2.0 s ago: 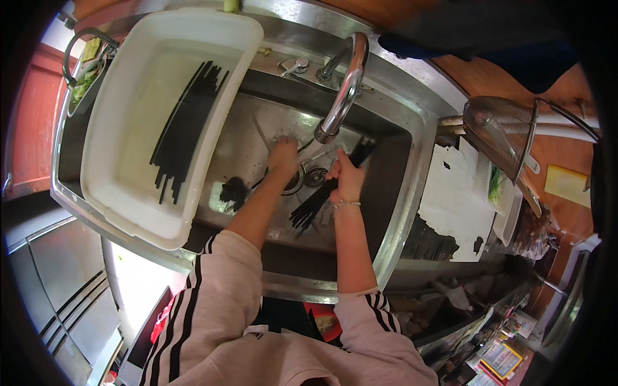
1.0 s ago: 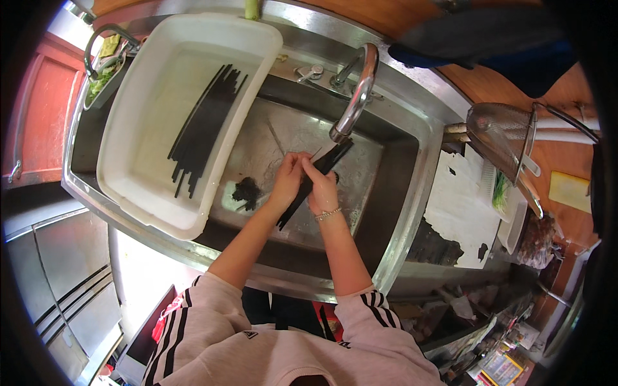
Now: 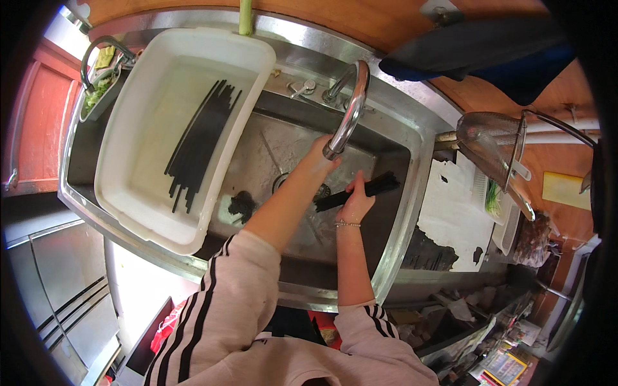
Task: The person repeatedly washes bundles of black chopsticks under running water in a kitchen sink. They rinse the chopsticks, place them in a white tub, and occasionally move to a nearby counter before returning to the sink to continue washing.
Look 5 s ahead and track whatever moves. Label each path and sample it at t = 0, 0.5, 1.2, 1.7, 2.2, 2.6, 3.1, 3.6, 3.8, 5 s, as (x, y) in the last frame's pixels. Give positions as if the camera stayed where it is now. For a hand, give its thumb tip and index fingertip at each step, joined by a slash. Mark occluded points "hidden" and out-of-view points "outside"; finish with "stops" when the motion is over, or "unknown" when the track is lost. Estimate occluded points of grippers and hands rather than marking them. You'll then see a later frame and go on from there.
bundle of black chopsticks: (357, 192) (307, 148) (347, 172) (374, 269) (371, 257) (341, 229) (445, 331) (461, 375) (460, 383) hidden
left hand: (336, 136)/(339, 139) (295, 105)/(290, 107) (302, 170)/(308, 173) (279, 205)/(280, 196) (337, 252)/(331, 234) (317, 239)/(311, 221) (436, 333)/(438, 321) (469, 369)/(468, 368) (465, 378)/(464, 376) outside
right hand: (360, 172)/(358, 183) (295, 138)/(292, 141) (345, 164)/(347, 164) (382, 257)/(378, 258) (377, 287)/(374, 266) (282, 344)/(282, 343) (279, 372)/(277, 368) (290, 359)/(289, 355) (309, 347)/(307, 343) (408, 297)/(402, 291)

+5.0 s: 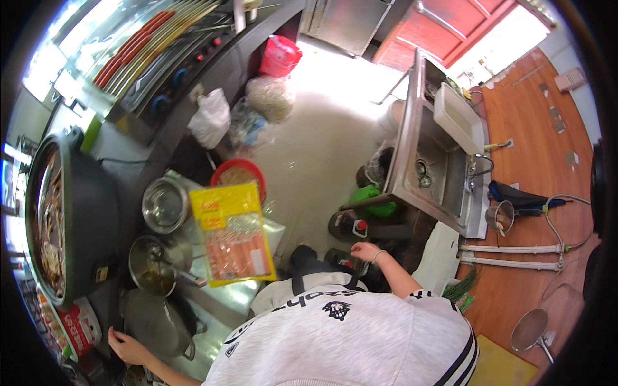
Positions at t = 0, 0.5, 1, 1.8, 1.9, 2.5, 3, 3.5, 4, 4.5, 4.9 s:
bundle of black chopsticks: (457, 126) (457, 126) (457, 126) (446, 134) (452, 130) (454, 140) (445, 143) (448, 164) (418, 172) (349, 185) hidden
left hand: (114, 332)/(110, 329) (361, 190)/(367, 180) (452, 119)/(453, 118) (441, 134)/(442, 134) (450, 134)/(449, 133) (460, 151)/(459, 147) (445, 152)/(443, 149) (443, 155)/(438, 162) (409, 152)/(415, 163) (361, 176)/(363, 180) (374, 185)/(376, 186)
right hand: (351, 254)/(352, 250) (400, 232)/(400, 228) (416, 213)/(416, 213) (371, 164)/(372, 168) (366, 163)/(367, 167) (441, 138)/(459, 147) (449, 143)/(453, 144) (458, 163)/(456, 162) (420, 178)/(420, 177) (348, 192)/(349, 191) (362, 195)/(362, 196)

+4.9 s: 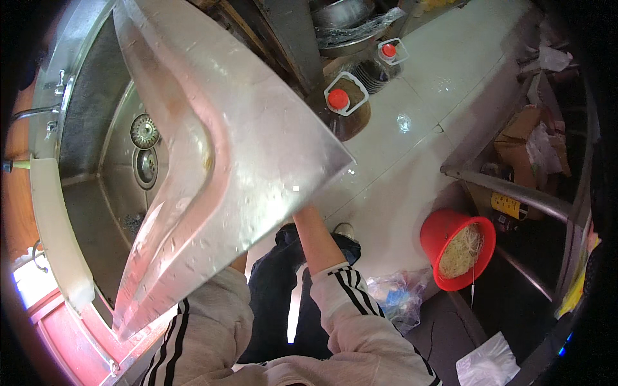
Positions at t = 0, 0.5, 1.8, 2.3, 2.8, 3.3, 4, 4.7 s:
bundle of black chopsticks: hidden hidden outside hidden (24, 175) (23, 159) hidden (37, 135)
left hand: (258, 164)/(253, 160) (262, 170)/(257, 166) outside/(239, 269) unknown
right hand: (293, 157)/(292, 154) (290, 159)/(289, 159) outside/(309, 323) unknown

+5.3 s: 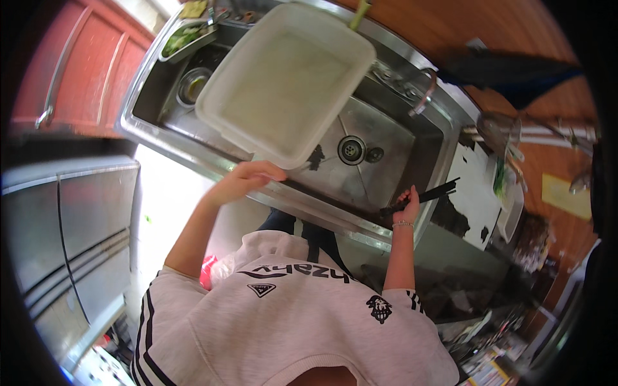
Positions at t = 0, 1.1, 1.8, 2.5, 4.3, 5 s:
bundle of black chopsticks: (419, 198) hidden hidden (434, 204) (396, 154) (370, 175)
single black chopstick: (297, 151) (297, 151) (228, 199) (192, 206) (362, 163) hidden
left hand: (268, 181)/(281, 177) (219, 201)/(218, 201) (226, 203)/(225, 202) (194, 212)/(192, 208) (381, 172)/(383, 155) (366, 168)/(372, 157)
right hand: (416, 184)/(411, 193) (422, 178)/(425, 181) (410, 178)/(413, 182) (427, 201)/(428, 209) (398, 146)/(393, 145) (387, 181)/(378, 181)

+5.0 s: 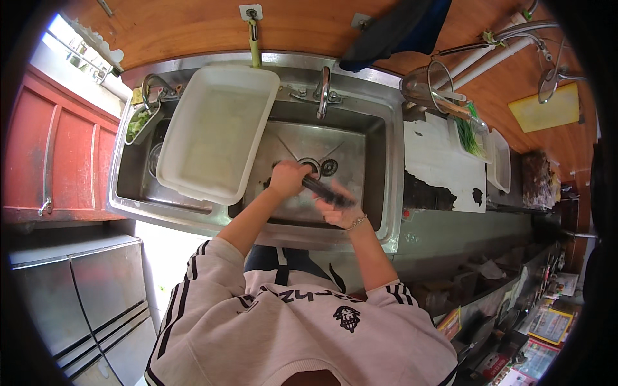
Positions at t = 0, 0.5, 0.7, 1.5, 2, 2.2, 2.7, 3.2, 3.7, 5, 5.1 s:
bundle of black chopsticks: (315, 186) (318, 167) (310, 157) (337, 177) (328, 171) (326, 167) (323, 166) (314, 175) (310, 186) (311, 196) (312, 197)
left hand: (310, 182)/(313, 170) (318, 166)/(308, 150) (312, 157)/(299, 145) (289, 167)/(291, 163) (320, 172)/(318, 165) (326, 162)/(321, 154) (326, 158)/(316, 146) (318, 161)/(319, 154) (309, 173)/(309, 171) (305, 185)/(305, 181) (293, 191)/(291, 187)
right hand: (331, 185)/(322, 189) (330, 167)/(307, 154) (325, 165)/(300, 157) (328, 171)/(326, 180) (332, 166)/(326, 161) (339, 166)/(322, 158) (336, 166)/(323, 155) (336, 169)/(320, 157) (321, 165)/(316, 170) (316, 174)/(316, 176) (317, 176)/(317, 178)

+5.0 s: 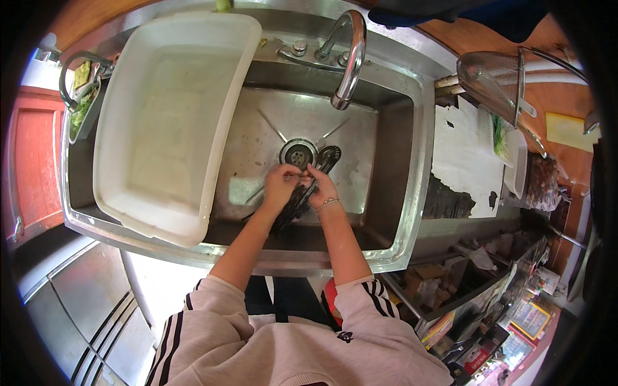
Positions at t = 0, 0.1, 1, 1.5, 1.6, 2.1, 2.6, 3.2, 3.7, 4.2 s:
bundle of black chopsticks: (304, 193) (304, 193) (311, 179) (320, 164) (323, 166) (371, 167) (373, 181) (349, 170) (325, 156) (338, 155)
left hand: (296, 179)/(296, 174) (279, 183)/(276, 178) (307, 169)/(307, 160) (333, 170)/(324, 146) (322, 177)/(320, 158) (327, 158)/(328, 146) (317, 141)/(317, 138) (341, 161)/(334, 141) (325, 165)/(314, 144) (298, 156)/(305, 147)
right hand: (311, 163)/(311, 166) (312, 164)/(312, 167) (332, 158)/(319, 147) (332, 150)/(321, 147) (336, 141)/(327, 150) (357, 154)/(351, 167) (357, 176)/(356, 180) (365, 167)/(340, 146) (341, 147)/(327, 144) (313, 159)/(307, 150)

